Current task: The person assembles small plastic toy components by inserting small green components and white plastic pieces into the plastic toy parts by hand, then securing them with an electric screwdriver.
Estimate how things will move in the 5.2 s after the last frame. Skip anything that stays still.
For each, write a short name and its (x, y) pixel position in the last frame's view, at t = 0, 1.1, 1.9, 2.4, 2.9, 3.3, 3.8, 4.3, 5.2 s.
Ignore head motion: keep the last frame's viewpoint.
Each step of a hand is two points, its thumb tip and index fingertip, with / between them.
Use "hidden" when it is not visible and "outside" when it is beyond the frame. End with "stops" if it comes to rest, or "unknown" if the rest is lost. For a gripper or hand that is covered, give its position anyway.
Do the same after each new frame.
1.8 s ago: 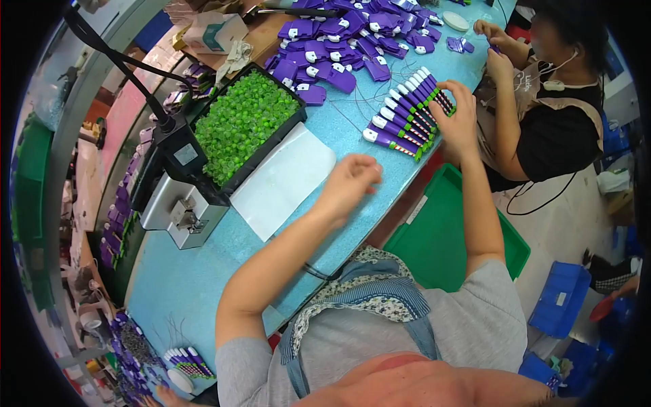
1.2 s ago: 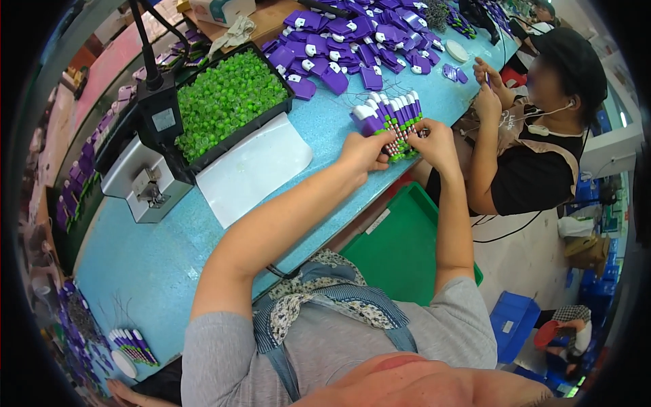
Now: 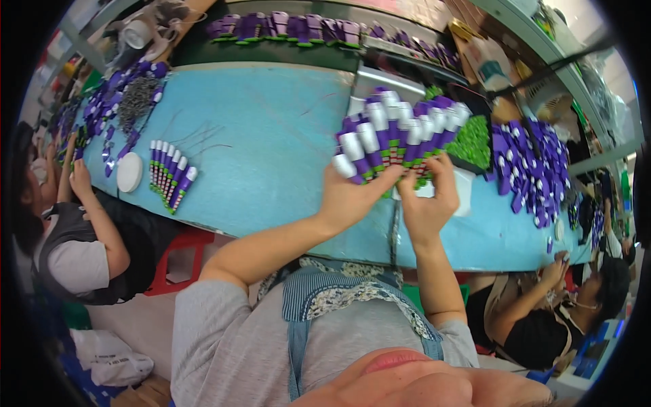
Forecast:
black electric screwdriver: (412, 69) (412, 69) (412, 69) (417, 82) (416, 156) (417, 158) (422, 158) (424, 156) (424, 163)
bunch of purple toy legs: (392, 137) (268, 98) (253, 96) stops
small stack of purple toy legs: hidden (293, 95) (289, 83) (289, 83) (289, 83) (289, 83) (295, 82) (295, 82) (298, 114)
left hand: (399, 173)/(392, 157) (247, 95)/(226, 99) (298, 119)/(281, 97) (290, 130)/(280, 111) (286, 134)/(269, 91) (287, 135)/(271, 91) (288, 114)/(278, 94) (297, 115)/(288, 95) (296, 154)/(285, 136)
right hand: (411, 173)/(427, 161) (269, 126)/(278, 110) (420, 55)/(427, 50) (413, 88)/(446, 63) (405, 162)/(419, 124) (402, 168)/(418, 126) (409, 164)/(421, 128) (416, 161)/(425, 129) (411, 174)/(421, 139)

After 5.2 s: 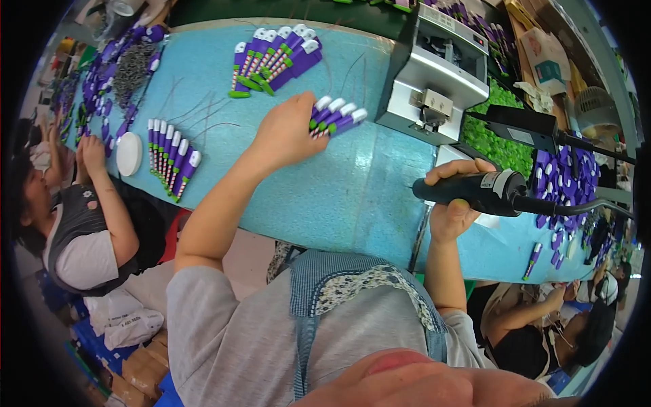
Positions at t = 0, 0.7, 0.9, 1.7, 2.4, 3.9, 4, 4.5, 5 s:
black electric screwdriver: (474, 191) (527, 115) (516, 127) (510, 133) (493, 145) (500, 127) (491, 139) (475, 143) (493, 165)
small stack of purple toy legs: (329, 120) (373, 177) (381, 180) (389, 174) (389, 181) (397, 177) (394, 181) (390, 185) (382, 159)
left hand: (321, 136)/(309, 113) (383, 200)/(380, 183) (394, 199)/(392, 181) (406, 194)/(401, 173) (410, 199)/(413, 181) (413, 196)/(407, 173) (414, 201)/(408, 176) (412, 203)/(405, 179) (404, 187)/(392, 158)
right hand: (459, 211)/(475, 156) (568, 186)/(526, 72) (562, 193)/(512, 88) (562, 202)/(507, 92) (538, 197)/(480, 109) (563, 185)/(501, 85) (550, 197)/(484, 97) (523, 197)/(457, 111) (536, 229)/(489, 117)

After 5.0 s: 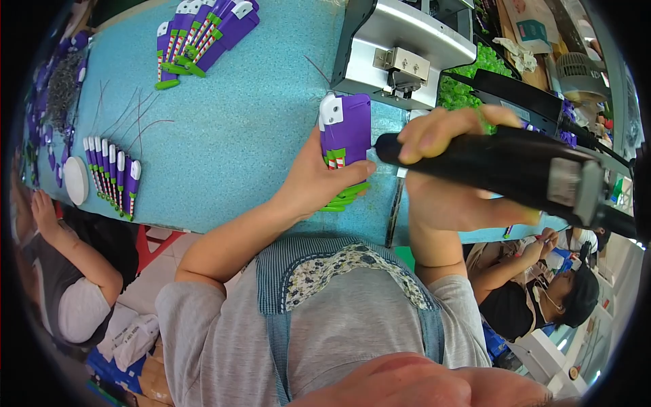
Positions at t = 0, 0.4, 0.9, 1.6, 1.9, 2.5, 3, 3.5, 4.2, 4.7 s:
black electric screwdriver: (496, 165) (520, 112) (519, 141) (525, 127) (570, 94) (533, 91) (521, 136) (508, 121) (528, 101) (505, 136)
small stack of purple toy legs: (345, 149) (347, 158) stops
left hand: (374, 168)/(355, 131) (370, 176)/(356, 152) (373, 182)/(362, 155) (364, 178)/(356, 146) (366, 181)/(358, 150) (369, 180)/(359, 150) (371, 186)/(362, 156) (371, 185)/(357, 151) (366, 177)/(359, 147) (370, 178)/(360, 152)
right hand: (537, 239)/(496, 100) (570, 192)/(531, 66) (563, 228)/(531, 87) (580, 220)/(553, 59) unknown

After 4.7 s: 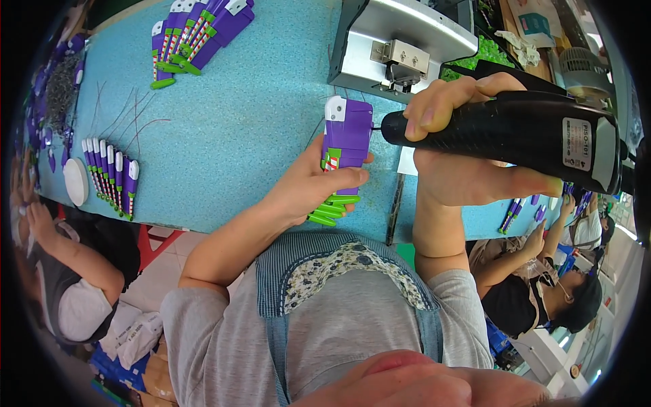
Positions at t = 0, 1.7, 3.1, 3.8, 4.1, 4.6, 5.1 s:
black electric screwdriver: (507, 130) (493, 113) (494, 132) (509, 131) (465, 133) stops
small stack of purple toy legs: (344, 157) (342, 150) (335, 151) (305, 130) (196, 63) outside outside
left hand: (367, 174)/(358, 147) (368, 163)/(363, 143) (362, 168)/(362, 147) (331, 143)/(337, 132) (222, 69)/(220, 53) outside outside
right hand: (551, 213)/(490, 76) (555, 189)/(469, 54) (549, 209)/(457, 70) (573, 197)/(517, 63) (507, 170)/(453, 87) (496, 176)/(446, 101) (491, 175)/(440, 100)

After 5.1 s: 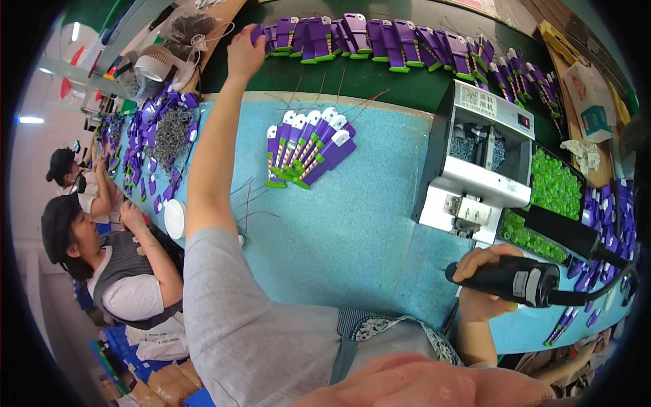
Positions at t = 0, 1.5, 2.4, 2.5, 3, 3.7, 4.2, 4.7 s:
black electric screwdriver: (505, 279) (507, 275) (528, 304) (520, 308) (529, 276) (510, 295) (538, 239) (499, 287)
small stack of purple toy legs: (321, 146) (365, 226) (411, 294) (412, 295) (415, 287) (415, 293) stops
left hand: (270, 42)/(258, 31) (364, 232)/(346, 212) (424, 303)/(431, 273) (425, 305)/(432, 274) (429, 300)/(434, 265) (434, 305)/(442, 272) (434, 299)/(439, 269) (435, 305)/(442, 276)
right hand: (513, 315)/(495, 244) (511, 310)/(493, 237) (565, 358)/(534, 263) (552, 366)/(523, 266) (571, 339)/(537, 240) (552, 345)/(508, 252) (588, 305)/(544, 211) (542, 339)/(491, 245)

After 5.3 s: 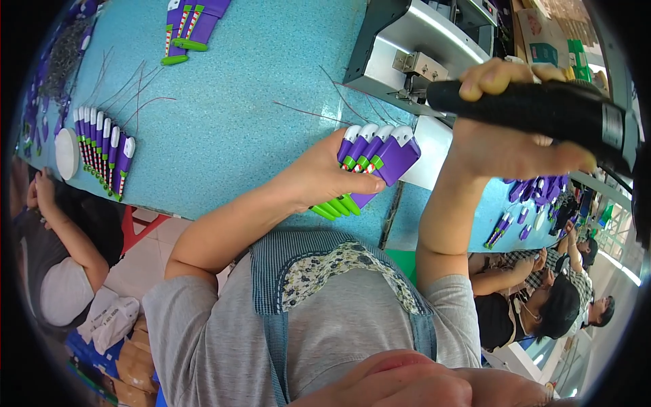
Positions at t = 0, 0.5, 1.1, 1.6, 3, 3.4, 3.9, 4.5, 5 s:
black electric screwdriver: (531, 110) (479, 144) (532, 197) (536, 105) (518, 147) (511, 138) (533, 92) (504, 140) (531, 100)
small stack of purple toy legs: (370, 166) (360, 171) (353, 140) (348, 153) (349, 155) (350, 154) (350, 158) (345, 152) (348, 145)
left hand: (386, 186)/(380, 148) (385, 194)/(384, 155) (370, 162)/(358, 117) (371, 179)/(356, 147) (371, 182)/(362, 151) (371, 180)/(362, 149) (371, 179)/(373, 161) (369, 174)/(364, 153) (375, 170)/(373, 147)
right hand: (581, 188)/(542, 67) (528, 228)/(465, 98) (561, 275)/(559, 154) (576, 194)/(545, 66) (558, 222)/(518, 97) (548, 214)/(503, 91) (585, 174)/(541, 43) (544, 205)/(483, 89) (591, 185)/(552, 50)

